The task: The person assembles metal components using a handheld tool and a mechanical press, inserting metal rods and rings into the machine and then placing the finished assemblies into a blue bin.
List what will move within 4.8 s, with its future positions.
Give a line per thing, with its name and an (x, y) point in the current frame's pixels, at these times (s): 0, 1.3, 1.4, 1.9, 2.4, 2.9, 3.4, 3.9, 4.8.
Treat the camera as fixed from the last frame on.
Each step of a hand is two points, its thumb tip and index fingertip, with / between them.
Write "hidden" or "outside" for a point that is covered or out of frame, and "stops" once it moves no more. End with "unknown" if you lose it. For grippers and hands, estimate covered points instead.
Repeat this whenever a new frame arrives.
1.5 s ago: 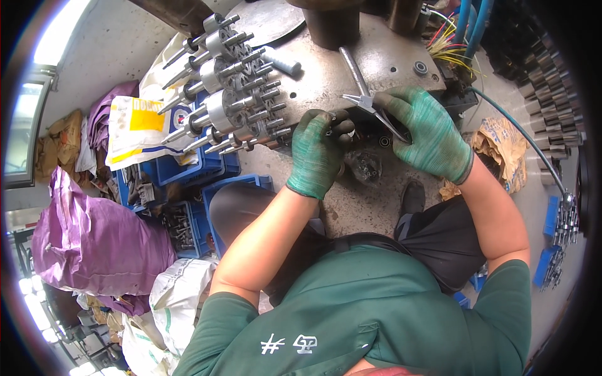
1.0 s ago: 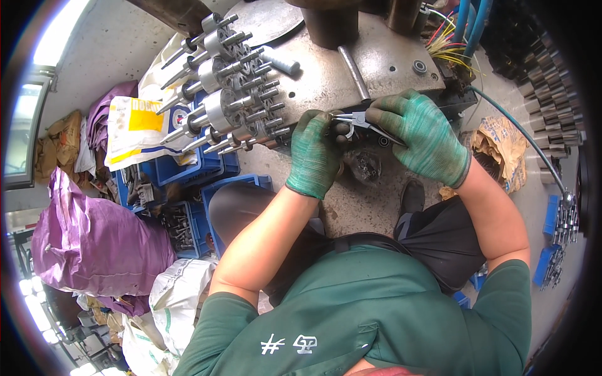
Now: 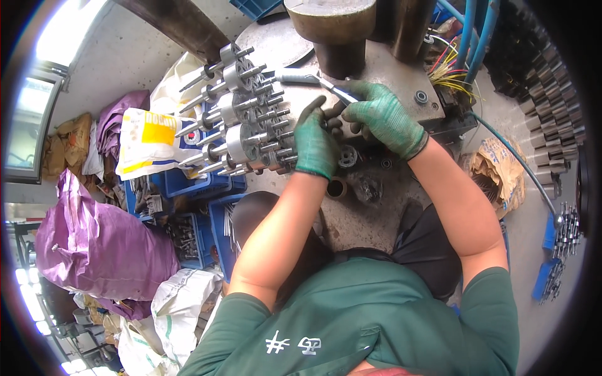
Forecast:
metal snap-ring pliers: (334, 90) (298, 100) (299, 100) (313, 92) (383, 88) stops
left hand: (318, 108)/(321, 96) (376, 195)/(384, 189) (377, 196)/(386, 190) (374, 197)/(382, 191) (364, 176)/(367, 176) (348, 162)/(353, 171) (317, 176)/(330, 177) (213, 121)/(227, 122) (259, 263)/(254, 262)
right hand: (346, 113)/(335, 90) (310, 118)/(299, 106) (310, 116)/(299, 106) (316, 113)/(318, 83) (422, 165)/(418, 152) (443, 136)/(441, 103) (449, 160)/(441, 146) (430, 135)/(421, 123) (456, 151)/(453, 148)

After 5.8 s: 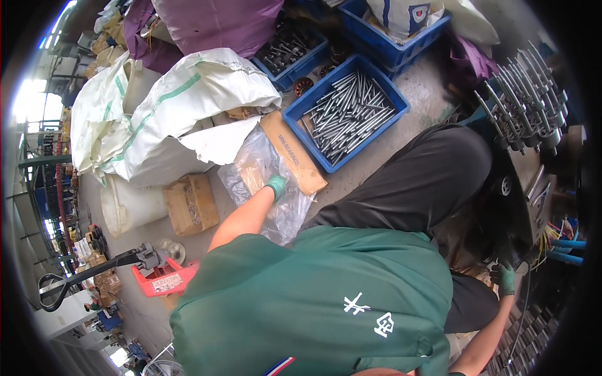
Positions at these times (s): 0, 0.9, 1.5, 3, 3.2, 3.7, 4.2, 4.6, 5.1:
translucent plastic tube: hidden hidden hidden (545, 222) (561, 231) (563, 227) (543, 218) (534, 228) (575, 164)
stack of ball bearings: hidden hidden hidden (545, 217) (562, 229) (555, 221) stops
left hand: (284, 191)/(282, 187) (301, 172)/(297, 172) (293, 175)/(289, 173) (545, 208)/(544, 209) (538, 216)/(534, 221) (538, 209)/(532, 219) (550, 187)/(545, 194) (541, 209)/(536, 210) (568, 165)/(575, 146)
right hand: (500, 265)/(498, 260) (498, 268)/(500, 262) (496, 270)/(501, 262) (551, 230)/(548, 228) (566, 231)/(570, 232) (562, 223)/(572, 225) (542, 236)/(550, 223) (530, 248)/(540, 232) (556, 259)/(565, 231)

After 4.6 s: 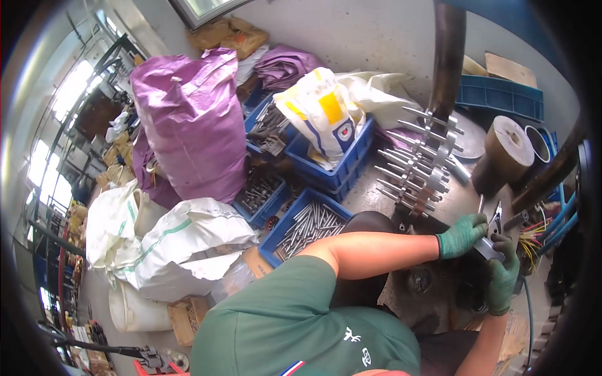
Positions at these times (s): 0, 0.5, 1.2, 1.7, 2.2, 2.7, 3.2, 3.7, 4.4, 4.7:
translucent plastic tube: (487, 248) (470, 169) hidden hidden hidden hidden hidden hidden hidden hidden
small ball bearing: (509, 239) (509, 239) (509, 239) (509, 239) (509, 239) (509, 239) (510, 242) (528, 181) (526, 142) (526, 142)
steel shaft with rotor: hidden hidden hidden (413, 176) (472, 251) (455, 270) (459, 262) (463, 264) (470, 256) (488, 216)
left hand: (485, 228)/(484, 233) (455, 181)/(465, 153) (377, 160)/(385, 164) (426, 185)/(423, 177) (476, 258)/(478, 250) (461, 279)/(462, 274) (467, 262)/(466, 268) (464, 272)/(467, 268) (466, 269)/(475, 260) (486, 240)/(492, 212)
right hand: (493, 266)/(496, 246) (517, 253)/(519, 220) (515, 238)/(521, 221) (522, 237)/(524, 226) (518, 221)/(525, 211) (519, 220)/(524, 215) (504, 244)/(507, 243) (525, 190)/(530, 184) (544, 206)/(543, 194) (532, 328)/(538, 317)

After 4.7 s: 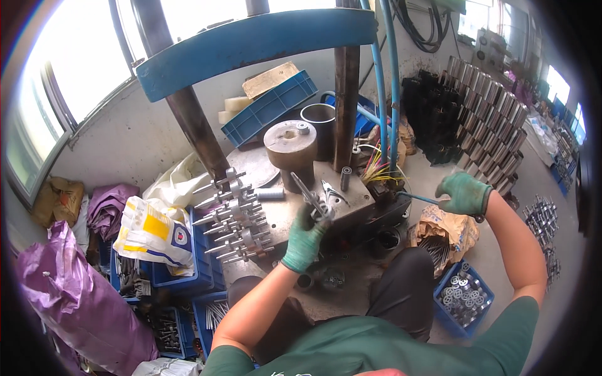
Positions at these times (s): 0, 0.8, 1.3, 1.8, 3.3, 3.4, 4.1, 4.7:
steel shaft with rotor: (315, 204) (292, 106) (295, 108) (296, 106) stops
blue press lever with ball knob: (423, 198) (433, 198) (430, 212) (428, 212) (430, 210) (431, 210) (437, 182) (426, 212)
left hand: (328, 219)/(317, 198) (303, 118)/(293, 102) (308, 117)/(296, 102) (307, 116)/(297, 100) (308, 116)/(298, 100) (308, 116)/(297, 100) (309, 113)/(305, 107) (311, 113)/(301, 107)
right hand: (444, 206)/(440, 195) (449, 229)/(446, 221) (445, 255)/(446, 251) (446, 252)/(447, 249) (453, 246)/(449, 242) (453, 246)/(448, 241) (461, 147)/(461, 134) (455, 245)/(448, 237)

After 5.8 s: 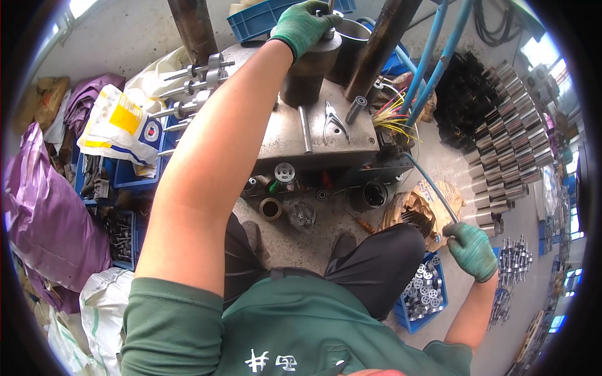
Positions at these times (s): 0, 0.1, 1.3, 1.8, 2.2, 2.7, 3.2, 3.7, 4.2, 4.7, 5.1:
steel shaft with rotor: (330, 15) (330, 15) (325, 17) (330, 12) (331, 13) (330, 101) (358, 219) (447, 281) (390, 371) hidden hidden
blue press lever with ball knob: (435, 188) (435, 189) (435, 189) (453, 165) (457, 140) (454, 161) (456, 191) stops
left hand: (387, 32)/(385, 28) (386, 30)/(385, 25) (351, 60)/(338, 53) (343, 16)/(335, 12) (338, 27)/(330, 12) (351, 126)/(342, 93) (330, 237)/(352, 205) (317, 181)/(323, 167) (309, 180)/(316, 168) (273, 148)/(277, 134) (206, 146)/(205, 129)
right hand: (453, 242)/(447, 234) (452, 243)/(445, 236) (452, 243)/(445, 236) (500, 147)/(502, 137) (490, 85)/(497, 73) (485, 140)/(494, 129) (336, 224)/(341, 201) (448, 272)/(446, 262) (396, 365)/(392, 363) (435, 272)/(441, 267) (360, 185)/(357, 171)

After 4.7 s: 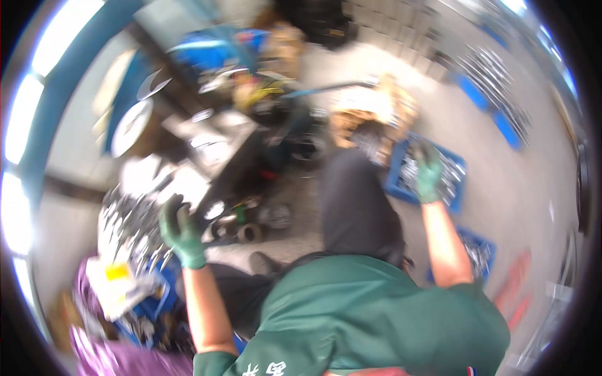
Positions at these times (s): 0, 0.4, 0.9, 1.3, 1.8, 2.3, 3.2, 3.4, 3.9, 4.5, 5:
steel shaft with rotor: hidden (124, 234) (129, 226) (138, 233) (249, 200) (230, 191) (222, 190) (206, 198) (116, 112) (127, 98) (131, 93)
blue press lever with ball knob: (329, 88) (329, 88) (329, 88) (329, 88) (329, 88) (329, 88) (329, 88) (329, 88) (329, 88) (329, 88) (317, 91)
left hand: (184, 207)/(179, 197) (145, 247)/(140, 238) (122, 245)/(124, 232) (158, 224)/(141, 223) (256, 207)/(257, 187) (245, 201)/(240, 176) (225, 192)/(230, 178) (210, 207)/(218, 188) (131, 109)/(120, 107) (140, 100)/(127, 93) (143, 95)/(130, 88)
right hand: (415, 157)/(416, 148) (261, 168)/(249, 162) (258, 179)/(250, 173) (245, 150)/(238, 143) (228, 113)/(220, 104) (181, 100)/(178, 92) (207, 123)/(201, 113) (240, 145)/(237, 139) (234, 152)/(231, 146) (243, 156)/(233, 151) (349, 95)/(338, 86)

